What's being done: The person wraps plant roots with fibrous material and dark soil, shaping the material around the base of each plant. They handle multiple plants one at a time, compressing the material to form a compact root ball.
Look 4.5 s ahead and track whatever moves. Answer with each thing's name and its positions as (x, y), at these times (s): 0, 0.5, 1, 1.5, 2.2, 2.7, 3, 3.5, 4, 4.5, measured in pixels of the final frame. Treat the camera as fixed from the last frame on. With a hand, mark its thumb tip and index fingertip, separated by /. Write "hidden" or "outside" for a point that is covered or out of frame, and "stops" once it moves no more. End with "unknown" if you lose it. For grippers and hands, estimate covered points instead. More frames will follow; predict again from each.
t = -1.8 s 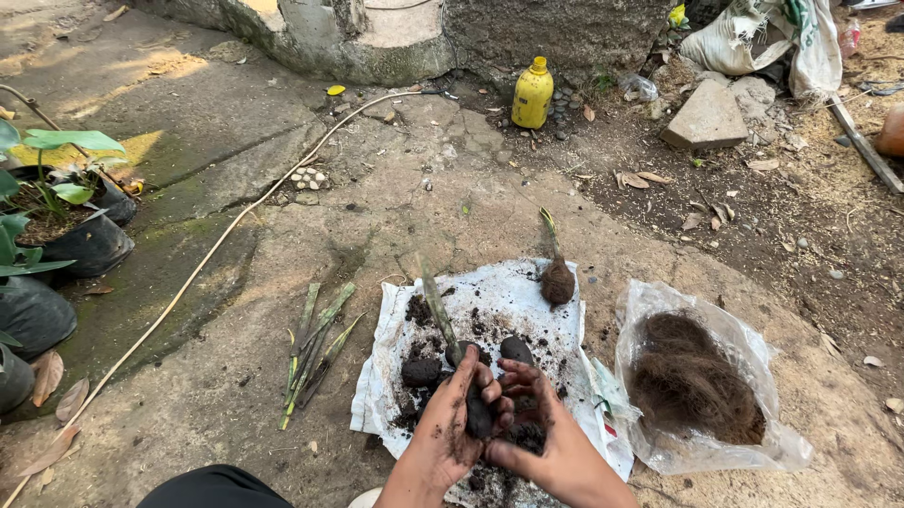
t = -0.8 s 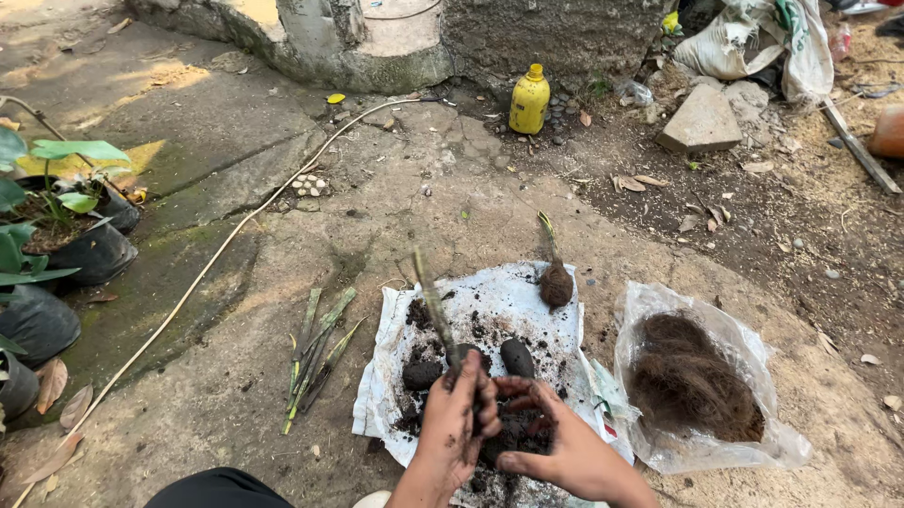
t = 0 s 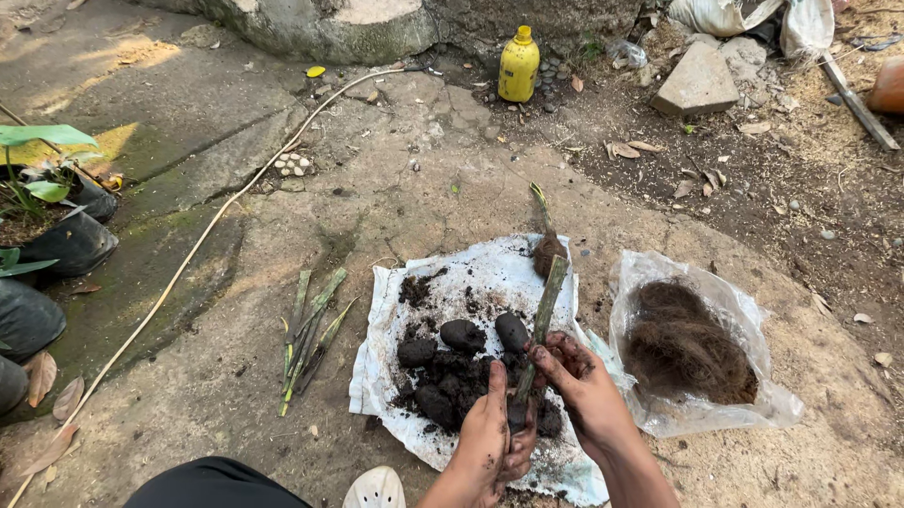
green plant cutting with dark soil root ball: (535, 353) (468, 338) (436, 325) (423, 324) (432, 325) (457, 310) (454, 313) (482, 331) stops
left hand: (497, 363)/(523, 420) (488, 363)/(484, 415) (434, 349)/(453, 404) (424, 344)/(442, 399) (407, 338)/(445, 376) (460, 332)/(480, 346) (451, 329)/(471, 353) (471, 335)/(519, 337) (469, 331)/(517, 333) (484, 335)/(518, 356)
right hand: (544, 358)/(542, 344) (552, 335)/(539, 323) (524, 399)/(537, 368) (483, 389)/(480, 359) (498, 326)/(486, 334) (516, 321)/(507, 321) (518, 368)/(512, 358) (524, 376)/(525, 362) (515, 372)/(516, 362) (514, 421)/(508, 373)

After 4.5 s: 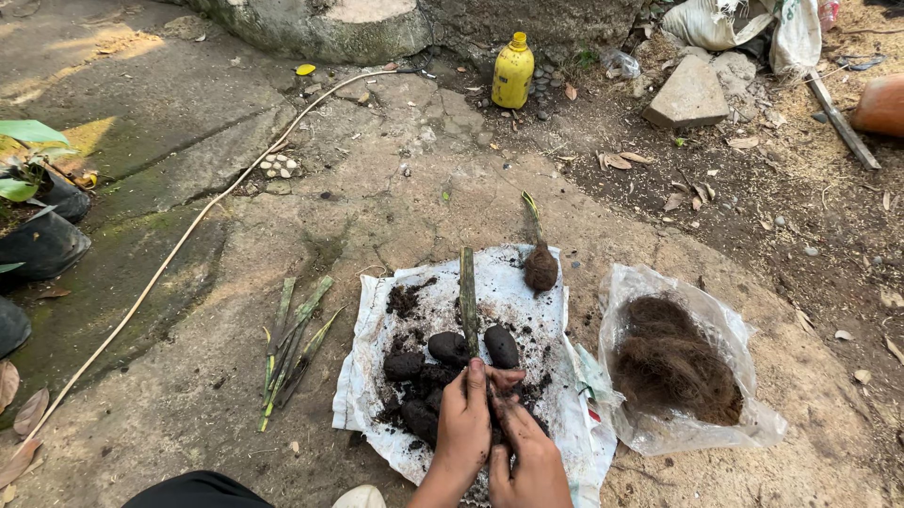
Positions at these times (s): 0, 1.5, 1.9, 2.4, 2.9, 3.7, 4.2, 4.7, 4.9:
green plant cutting with dark soil root ball: (472, 346) (519, 357) (511, 355) (446, 351) (419, 334) (412, 356) stops
left hand: (474, 358)/(509, 380) (514, 381)/(543, 375) (504, 388)/(529, 376) (425, 349)/(468, 370) (416, 339)/(441, 366) (407, 342)/(430, 358) (410, 347)/(433, 363) (392, 347)/(421, 360) (402, 351)/(431, 362)
right hand: (503, 446)/(498, 395) (563, 391)/(535, 398) (542, 395)/(526, 398) (531, 381)/(494, 390) (517, 384)/(505, 388) (497, 406)/(474, 392) (476, 409)/(477, 404) (480, 407)/(477, 394) (467, 420)/(471, 392)

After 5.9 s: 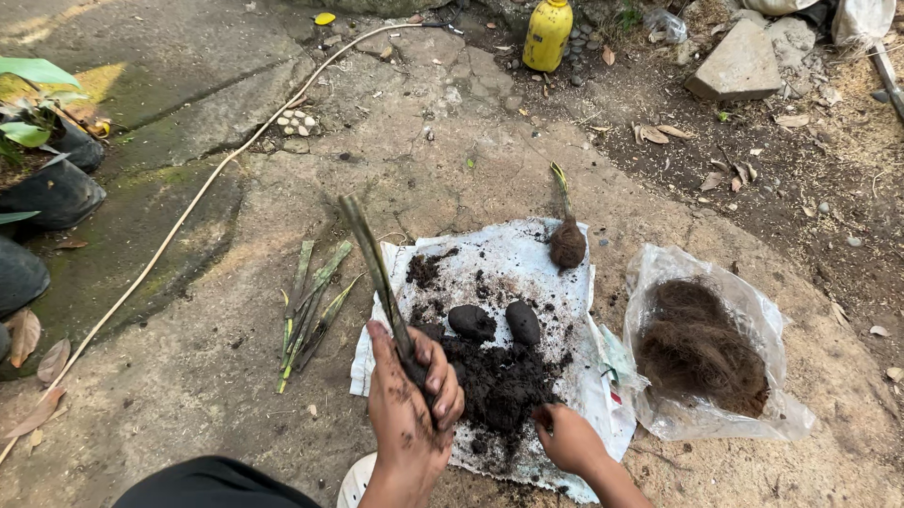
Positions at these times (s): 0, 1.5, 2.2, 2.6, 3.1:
green plant cutting with dark soil root ball: (397, 322) (406, 325) (453, 336) (468, 348) (441, 351)
left hand: (371, 330)/(420, 361) (378, 331)/(428, 352) (428, 333)/(484, 334) (453, 351)/(501, 349) (455, 361)/(471, 357)
right hand: (541, 425)/(539, 420) (510, 330)/(513, 324) (503, 372)/(496, 347) (498, 421)/(490, 381) (544, 409)/(521, 383)

